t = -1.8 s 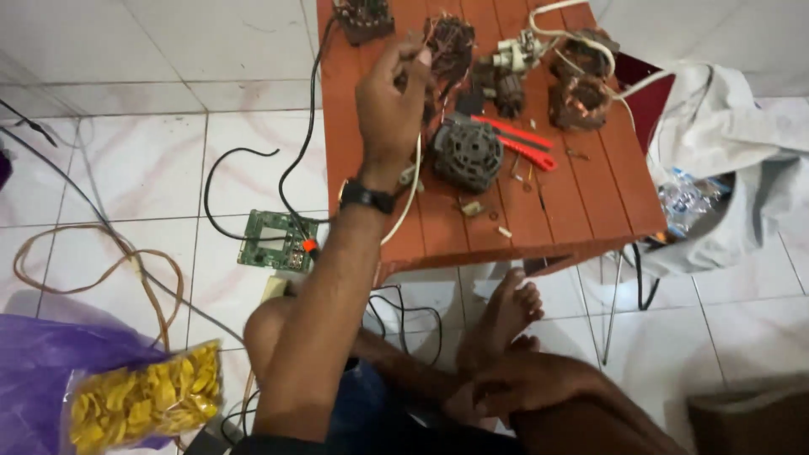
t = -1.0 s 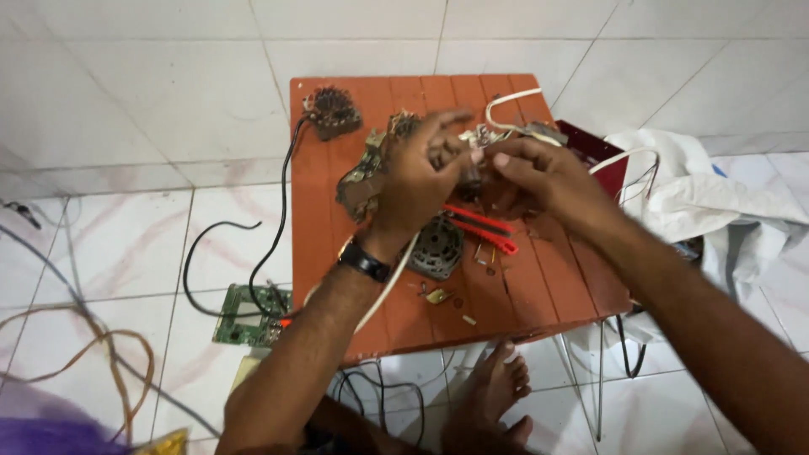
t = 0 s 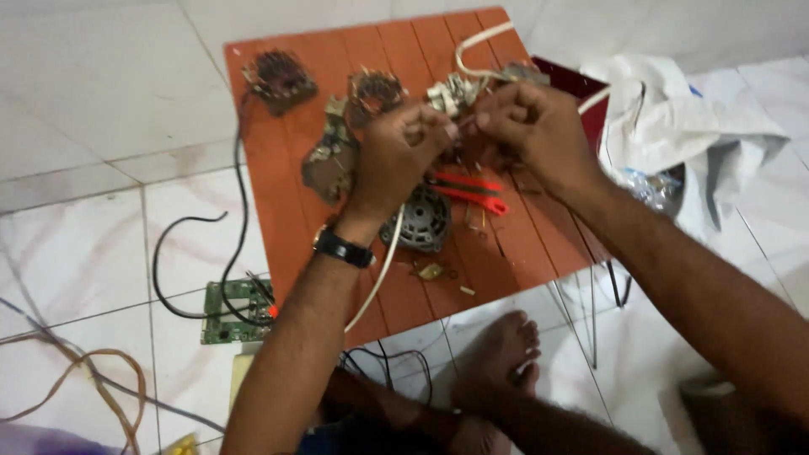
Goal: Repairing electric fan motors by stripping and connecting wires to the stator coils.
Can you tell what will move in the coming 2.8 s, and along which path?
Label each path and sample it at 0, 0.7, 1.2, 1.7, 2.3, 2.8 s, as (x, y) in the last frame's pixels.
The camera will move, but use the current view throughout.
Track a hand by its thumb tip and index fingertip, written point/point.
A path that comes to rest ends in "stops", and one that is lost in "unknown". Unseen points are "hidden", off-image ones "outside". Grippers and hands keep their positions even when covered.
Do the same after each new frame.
white power cord with red and black leads: (389, 257) (387, 266) (382, 268) (384, 273) stops
left hand: (452, 128)/(449, 123) (447, 139)/(445, 136) (444, 140)/(443, 140) (446, 145)/(445, 146) (449, 147)/(449, 147) (442, 139)/(444, 137)
right hand: (481, 126)/(484, 116) (540, 370)/(527, 372) (521, 347)/(510, 340) (528, 305)/(512, 328) (477, 344)/(481, 345) (494, 377)/(484, 365)

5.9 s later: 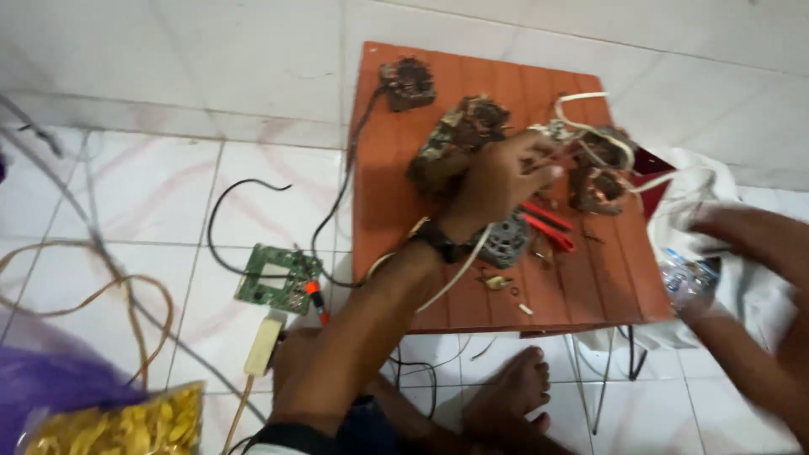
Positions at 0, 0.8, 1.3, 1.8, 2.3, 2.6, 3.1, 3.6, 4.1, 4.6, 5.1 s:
white power cord with red and black leads: (466, 265) (475, 262) (476, 263) (474, 263) (477, 266) (485, 262) (484, 262) (484, 262) (487, 263) (468, 248) (469, 245)
red utility knife: (546, 225) (546, 225) (546, 225) (546, 225) (546, 225) (546, 225) (546, 225) (546, 225) (546, 225) (537, 213) (652, 195)
thin bare wire strand: hidden (585, 184) (664, 182) (612, 193) (583, 198) (592, 200) (597, 187) (592, 185) (593, 183) hidden hidden
left hand: (556, 175)/(561, 156) (573, 178)/(570, 177) (569, 171)/(568, 173) (568, 169)/(569, 171) (577, 187)/(577, 175) (582, 187)/(583, 177) (582, 180)/(589, 168) (583, 172)/(585, 165) (578, 172)/(589, 164) (537, 113)/(537, 91) (549, 117)/(547, 90)
right hand: (674, 319)/(704, 228) (603, 193)/(600, 190) (699, 197)/(637, 193) (628, 212)/(612, 206) (603, 208)/(598, 202) (613, 197)/(604, 216) (614, 192)/(606, 215) (598, 200)/(594, 200) (597, 199)/(594, 191) (553, 228)/(564, 202) (691, 192)/(659, 180)

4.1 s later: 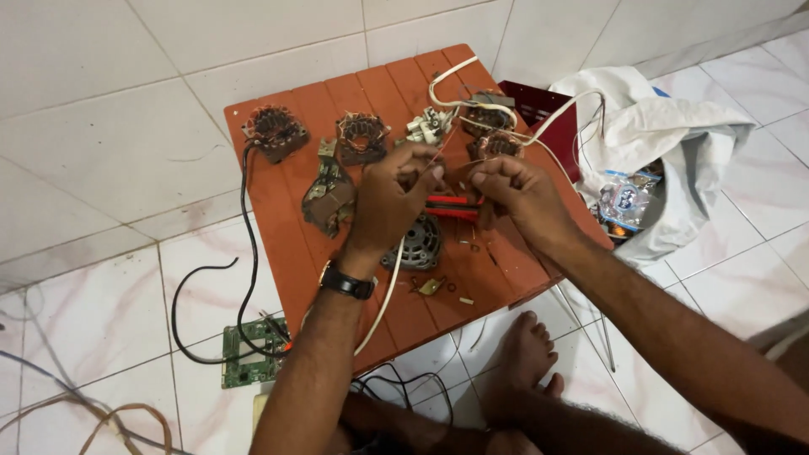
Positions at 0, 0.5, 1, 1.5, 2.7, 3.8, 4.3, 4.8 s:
white power cord with red and black leads: (391, 291) (367, 284) (368, 280) (378, 271) (384, 274) (372, 270) (368, 271) (370, 276)
red utility knife: (451, 207) (444, 208) (529, 155) (488, 165) (486, 214) stops
sleeved bundle of multicoloured wires: (565, 107) (565, 107) (565, 107) (565, 107) (568, 103) (533, 72) (481, 110) (497, 92)
left hand: (437, 170)/(444, 158) (371, 133)/(362, 111) (384, 131)/(371, 107) (418, 133)/(407, 99) (420, 137)/(414, 108) (390, 128)/(389, 93) (384, 129)/(391, 108) (382, 124)/(401, 115)
right hand: (476, 181)/(472, 174) (454, 222)/(456, 192) (546, 145)/(520, 142) (506, 147)/(496, 123) (541, 130)/(534, 149) (536, 83)/(507, 82) (494, 138)/(479, 135) (509, 119)/(510, 81)

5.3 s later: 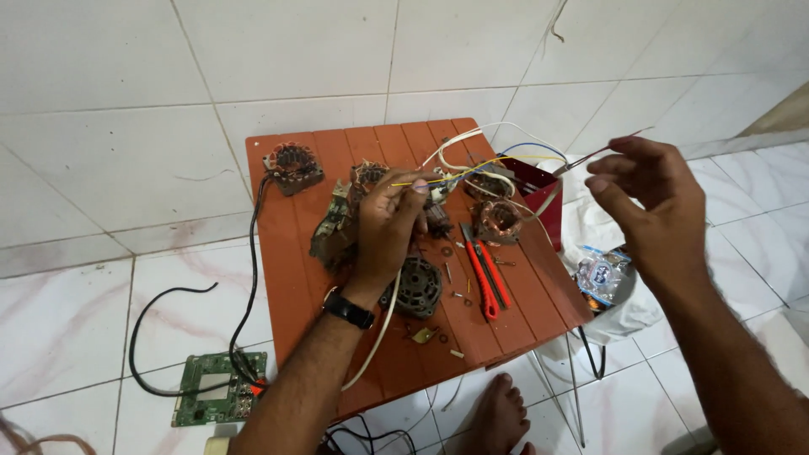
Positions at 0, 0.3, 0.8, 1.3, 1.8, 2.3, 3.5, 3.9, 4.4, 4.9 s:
white power cord with red and black leads: (389, 312) (399, 305) (407, 306) (407, 309) (411, 305) (411, 307) (407, 309) (405, 303) (404, 304) (399, 320)
sleeved bundle of multicoloured wires: (556, 169) (565, 165) (569, 167) (571, 166) (571, 163) (566, 164) (590, 138) (622, 145) (595, 186) (595, 186)
left hand: (421, 189)/(430, 180) (408, 183)/(439, 179) (406, 181)/(442, 177) (404, 180)/(440, 178) (407, 185)/(442, 177) (407, 185)/(443, 181) (386, 181)/(428, 167) (380, 179)/(418, 160) (388, 178)/(422, 161) (445, 217)/(455, 170)
right hand: (596, 191)/(615, 148) (572, 230)/(563, 214) (536, 280)/(530, 269) (550, 271)/(545, 258) (617, 194)/(618, 152) (588, 164)/(576, 156) (614, 174)/(625, 130) (588, 199)/(582, 168) (549, 242)/(542, 231) (544, 246)/(534, 226)

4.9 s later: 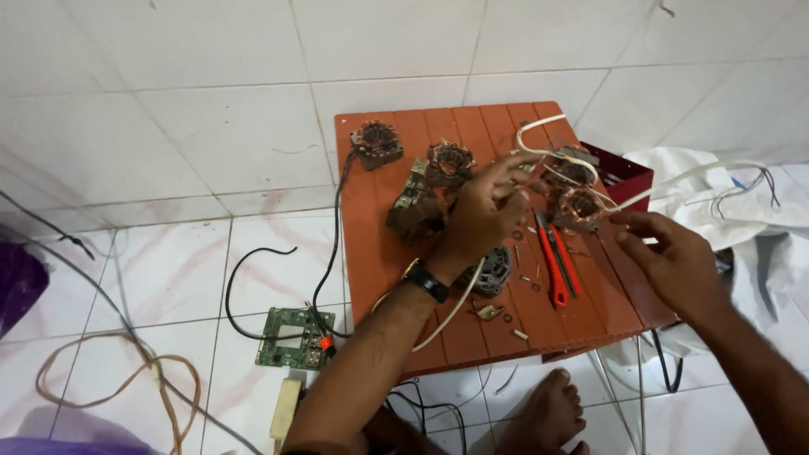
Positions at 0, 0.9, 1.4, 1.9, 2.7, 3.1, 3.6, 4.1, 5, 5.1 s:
white power cord with red and black leads: (464, 297) (378, 318) (545, 384) (580, 324) (532, 364) (509, 364) (504, 368) (500, 350) (512, 345) (517, 339)
black cord with thin motor leads: hidden (434, 277) (448, 245) (431, 296) (458, 229) (463, 220) (461, 224) (466, 217) (486, 195) (492, 204)
small black capacitor: hidden (473, 211) (473, 211) (473, 211) (473, 211) (473, 211) (485, 196) (487, 200) (522, 204) (522, 204)
left hand: (521, 201)/(537, 155) (528, 273)/(543, 237) (438, 272)/(429, 269) (440, 291)/(429, 290) (441, 253)/(433, 245) (461, 223)/(442, 227) (457, 180)/(452, 189) (463, 175)/(460, 179) (510, 239)/(518, 231) (506, 254)/(517, 238)
right hand: (623, 243)/(614, 221) (573, 254)/(574, 263) (727, 285)/(703, 308) outside (736, 287)/(720, 300) (642, 270)/(617, 261) (610, 217)/(583, 217) (517, 191)/(519, 186) (500, 153)/(499, 154) (497, 155)/(496, 153)

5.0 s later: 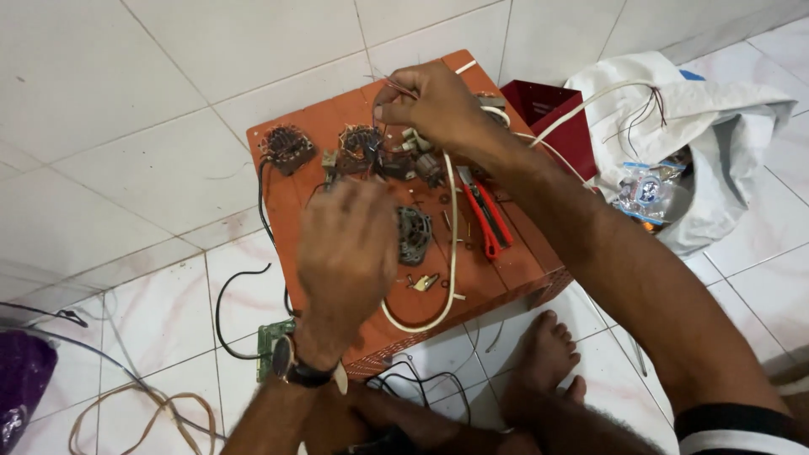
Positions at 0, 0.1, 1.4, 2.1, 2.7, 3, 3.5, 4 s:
white power cord with red and black leads: (449, 303) (450, 297) (459, 329) (477, 310) (472, 315) (473, 311) (460, 323) (464, 320)
black cord with thin motor leads: (377, 162) (374, 172) (362, 192) (349, 195) (346, 212) (350, 214) (354, 220) (365, 210)
small black capacitor: (396, 166) (396, 166) (382, 166) (378, 158) (374, 160) (377, 163) (369, 156) (371, 144)
left hand: (387, 205)/(390, 195) (405, 218)/(410, 198) (371, 131)/(370, 135) (350, 126)/(354, 135) (326, 118)/(338, 128) (330, 120)/(343, 127) (340, 120)/(347, 123) (328, 120)/(342, 126)
right hand: (381, 114)/(382, 115) (375, 118)/(375, 115) (403, 265)/(413, 210) (434, 152)/(439, 170) (403, 216)/(415, 209) (400, 174)/(414, 165) (382, 156)/(387, 146) (379, 160)/(372, 138)

